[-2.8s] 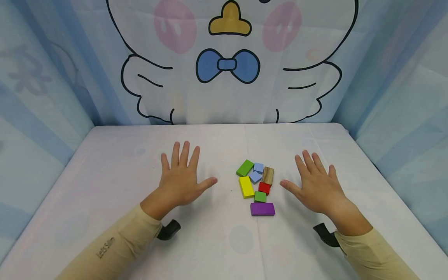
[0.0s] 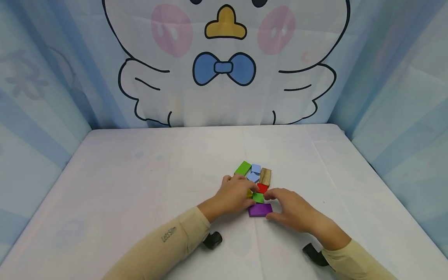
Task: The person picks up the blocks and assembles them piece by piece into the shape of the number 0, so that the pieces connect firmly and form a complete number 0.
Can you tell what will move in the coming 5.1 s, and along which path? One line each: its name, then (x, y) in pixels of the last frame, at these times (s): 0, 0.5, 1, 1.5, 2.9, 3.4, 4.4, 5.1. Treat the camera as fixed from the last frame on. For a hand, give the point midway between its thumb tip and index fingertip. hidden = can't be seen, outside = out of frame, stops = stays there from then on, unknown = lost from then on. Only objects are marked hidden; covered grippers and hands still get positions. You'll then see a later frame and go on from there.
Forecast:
purple rectangular block: (260, 210) (261, 210) (264, 211) (269, 214) (270, 222) stops
small green square block: (258, 198) (258, 198) (258, 200) (256, 203) (251, 214) (252, 214) (254, 212) (255, 211)
left hand: (258, 197) (259, 197) (258, 198) (257, 202) (253, 212) (253, 212) (256, 209) (260, 213)
right hand: (265, 206) (265, 208) (269, 209) (273, 211) (272, 219) stops

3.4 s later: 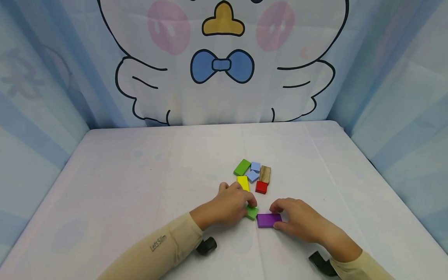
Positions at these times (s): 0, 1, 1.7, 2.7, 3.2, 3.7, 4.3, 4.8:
red square block: (261, 187) (261, 187) (261, 187) (261, 187) (261, 187) (260, 190) (264, 194) (272, 195)
left hand: (253, 210) (255, 207) (260, 211) stops
right hand: (272, 218) (271, 218) (272, 218) (271, 199) (265, 187) (261, 188) (265, 192) (273, 194)

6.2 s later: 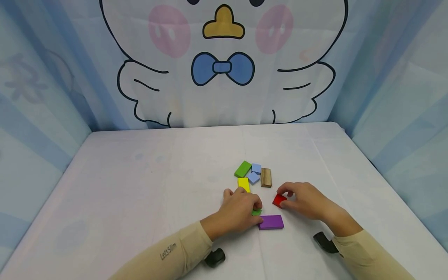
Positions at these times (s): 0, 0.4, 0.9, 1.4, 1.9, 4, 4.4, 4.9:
red square block: (279, 201) (281, 203) (281, 206) (281, 209) stops
right hand: (279, 199) (280, 201) (280, 203) (280, 206) (279, 208) (280, 212) (278, 210) (275, 186)

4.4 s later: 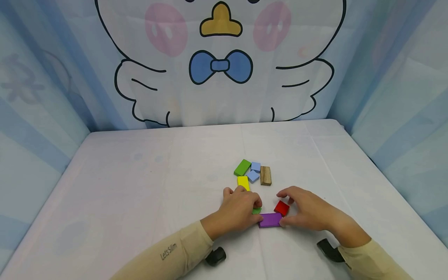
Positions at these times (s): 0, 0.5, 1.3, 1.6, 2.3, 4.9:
natural wood rectangular block: (266, 176) (266, 176) (265, 176) (266, 176) (276, 180) (284, 192)
right hand: (278, 208) (275, 185) (267, 173) (267, 173) (277, 177) (285, 192)

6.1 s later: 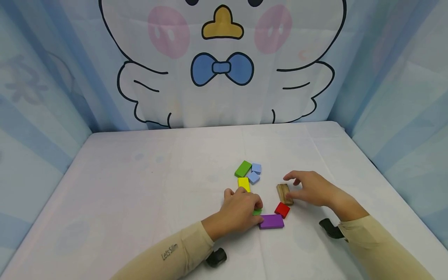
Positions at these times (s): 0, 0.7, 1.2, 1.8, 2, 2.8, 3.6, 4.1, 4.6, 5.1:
light blue square block: (253, 177) (253, 177) (255, 180) (262, 181) (265, 180) (274, 177) (277, 177) stops
right hand: (284, 187) (257, 177) (256, 177) (264, 179) (266, 178) (274, 174) (276, 175) stops

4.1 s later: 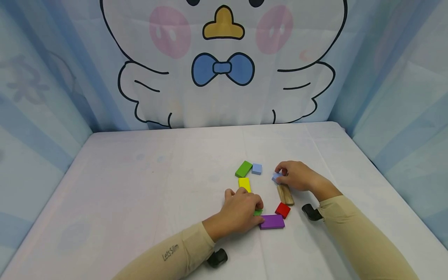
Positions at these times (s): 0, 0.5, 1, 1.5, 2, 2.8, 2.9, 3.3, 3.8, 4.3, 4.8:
right hand: (276, 176) (277, 177) (277, 177) (277, 177) (277, 177) (273, 172) (271, 172) (267, 176) (273, 184) (281, 190) (283, 196)

